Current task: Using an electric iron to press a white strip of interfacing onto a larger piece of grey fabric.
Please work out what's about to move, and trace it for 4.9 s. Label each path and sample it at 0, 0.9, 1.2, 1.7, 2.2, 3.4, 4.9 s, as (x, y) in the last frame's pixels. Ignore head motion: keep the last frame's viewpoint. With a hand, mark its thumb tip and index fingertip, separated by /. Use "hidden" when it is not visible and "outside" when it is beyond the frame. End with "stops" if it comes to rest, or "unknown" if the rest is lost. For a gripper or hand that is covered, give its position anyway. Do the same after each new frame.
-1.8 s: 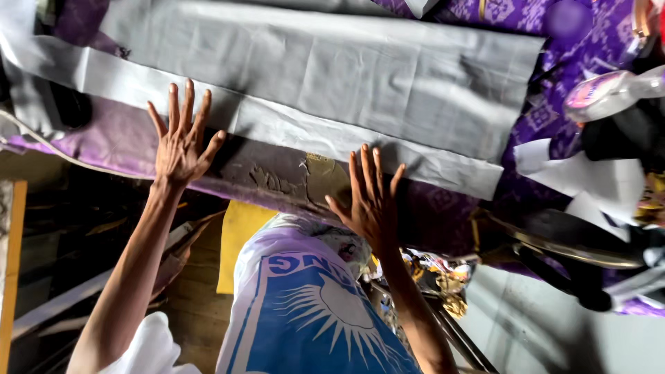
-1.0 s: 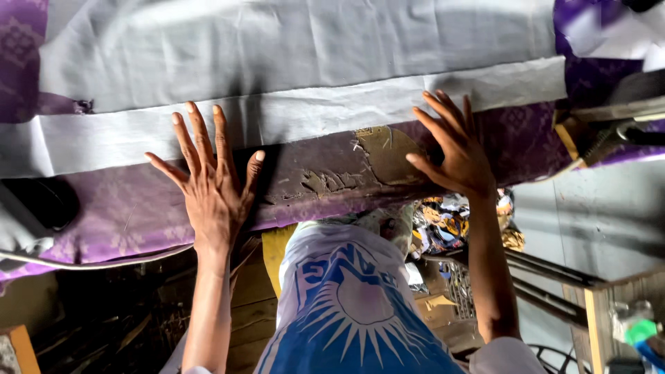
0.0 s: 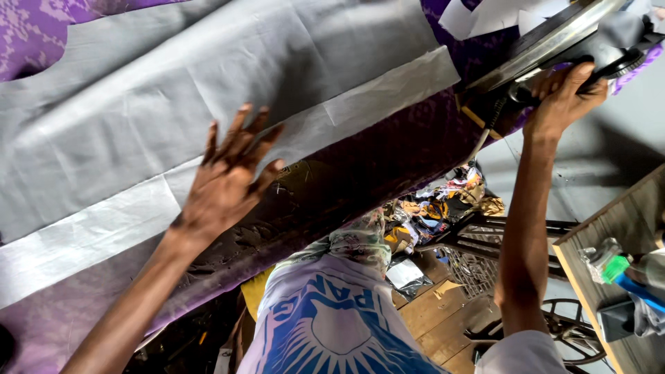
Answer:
black and chrome electric iron: (566, 52) (484, 82) (456, 79) (407, 130) (422, 119) (429, 111) (473, 104)
left hand: (283, 167)/(282, 123) (327, 129)/(341, 100) (342, 136)/(358, 100) (343, 148)/(357, 108) (346, 154)/(354, 110) (374, 156)/(376, 103) (381, 149)/(387, 100)
right hand: (589, 65)/(577, 80) (491, 58)/(528, 71) (472, 56)/(488, 49) (389, 105)/(412, 99) (414, 87)/(435, 80) (424, 76)/(441, 67) (473, 60)/(495, 70)

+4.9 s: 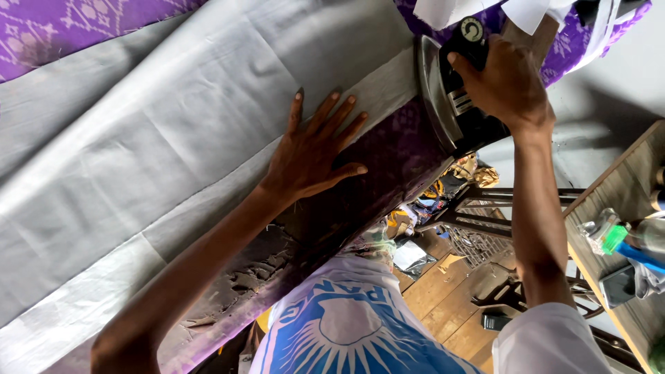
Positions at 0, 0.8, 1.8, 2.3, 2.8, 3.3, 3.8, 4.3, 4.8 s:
black and chrome electric iron: (457, 91) (400, 97) (361, 124) (319, 153) (298, 167) (283, 171) (281, 173) (299, 161) (319, 148)
left hand: (367, 169)/(367, 115) (366, 170)/(366, 117) (220, 234)/(204, 197) (185, 255)/(165, 217) (153, 262)/(130, 228) (197, 239)/(173, 195) (208, 237)/(186, 192) (269, 250)/(262, 198) (284, 238)/(280, 189)
right hand: (454, 57)/(479, 64) (384, 70)/(411, 65) (343, 114)/(373, 94) (311, 163)/(328, 131) (283, 181)/(301, 149) (272, 187)/(289, 154) (263, 186)/(277, 151) (280, 168)/(300, 135) (297, 144)/(325, 121)

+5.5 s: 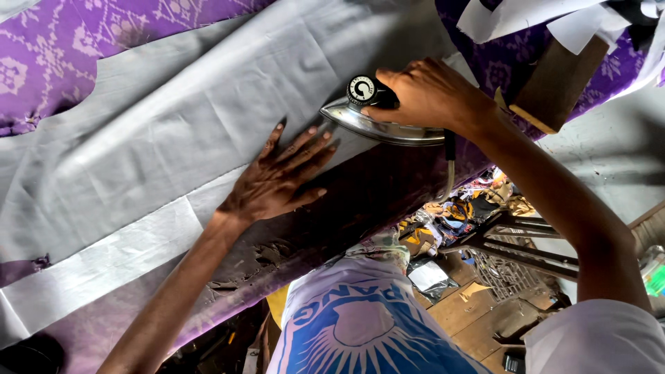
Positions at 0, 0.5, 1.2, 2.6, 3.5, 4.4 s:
black and chrome electric iron: (387, 116) (399, 111) (426, 102) (411, 100) (419, 98) (440, 100)
left hand: (326, 189)/(338, 148) (354, 188)/(362, 141) (376, 179)/(382, 126) (377, 178)/(383, 126) (380, 184)/(383, 124) (395, 170)/(400, 114)
right hand: (367, 112)/(394, 87) (380, 103)/(408, 82) (406, 82)/(439, 82) (390, 82)/(429, 69) (400, 75)/(439, 66) (429, 77)/(466, 65)

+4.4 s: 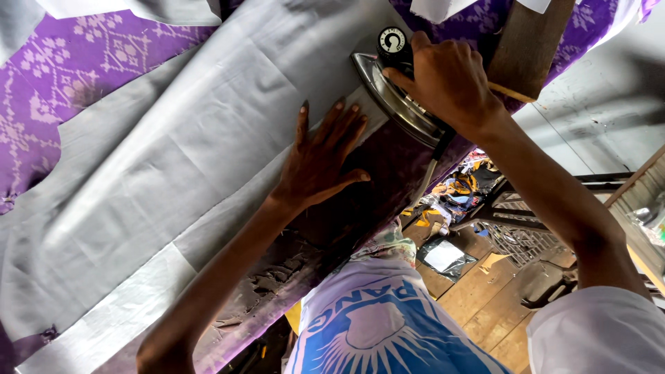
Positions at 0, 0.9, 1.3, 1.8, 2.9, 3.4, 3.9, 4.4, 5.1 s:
black and chrome electric iron: (403, 93) (424, 82) (430, 82) (439, 81) (441, 79) (437, 77) (412, 76) (410, 80) (425, 78)
left hand: (371, 176)/(364, 118) (389, 157)/(386, 101) (388, 157)/(383, 101) (384, 157)/(380, 101) stops
right hand: (387, 73)/(422, 53) (406, 54)/(440, 37) (413, 53)/(448, 48) (426, 50)/(452, 39) (431, 47)/(464, 44) (425, 53)/(458, 46) (396, 54)/(427, 41) (393, 55)/(429, 36) (410, 51)/(446, 35)

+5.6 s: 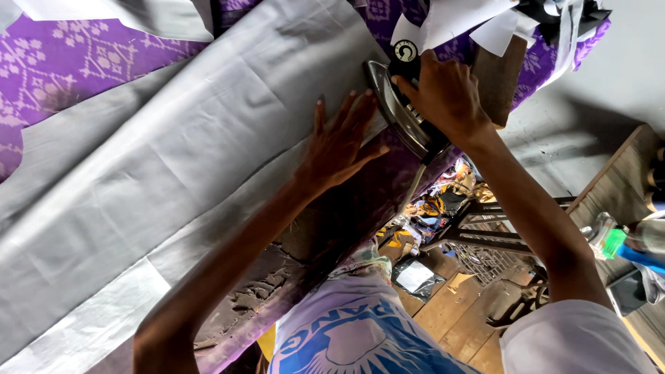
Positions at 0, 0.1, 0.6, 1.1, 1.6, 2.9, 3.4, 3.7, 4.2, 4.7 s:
black and chrome electric iron: (407, 104) (408, 105) (418, 103) (424, 102) (381, 107) (278, 184) (258, 199) (254, 206) stops
left hand: (386, 151)/(376, 102) (386, 155)/(377, 107) (387, 158)/(380, 112) (388, 159)/(382, 112) (322, 145)/(328, 112) (166, 259)/(147, 237) (164, 273)/(143, 245) (139, 310)/(106, 262) (98, 337)/(79, 291) (72, 330)/(37, 285)
right hand: (395, 79)/(426, 69) (395, 79)/(426, 66) (403, 79)/(432, 68) (413, 75)/(437, 75) (361, 89)/(392, 82) (273, 192)/(291, 159) (254, 209)/(265, 174) (245, 214)/(261, 182) stops

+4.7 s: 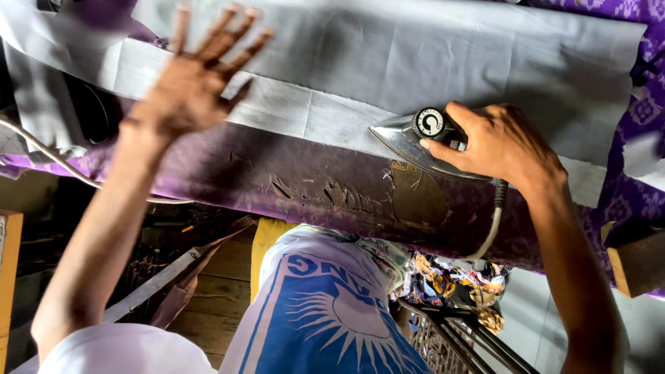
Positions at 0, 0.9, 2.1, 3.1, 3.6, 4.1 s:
black and chrome electric iron: (439, 145) (468, 147) (429, 143) (457, 156) (462, 155) (490, 167)
left hand: (261, 87)/(275, 35) (366, 144)/(378, 84) (363, 141)/(383, 95) (372, 191)/(405, 138) (392, 199)/(428, 142) (393, 210)/(435, 151)
right hand: (426, 146)/(469, 138) (459, 140)/(502, 140) (422, 121)/(459, 119) (454, 137)/(490, 131) (460, 137)/(497, 131) (492, 150)/(523, 150)

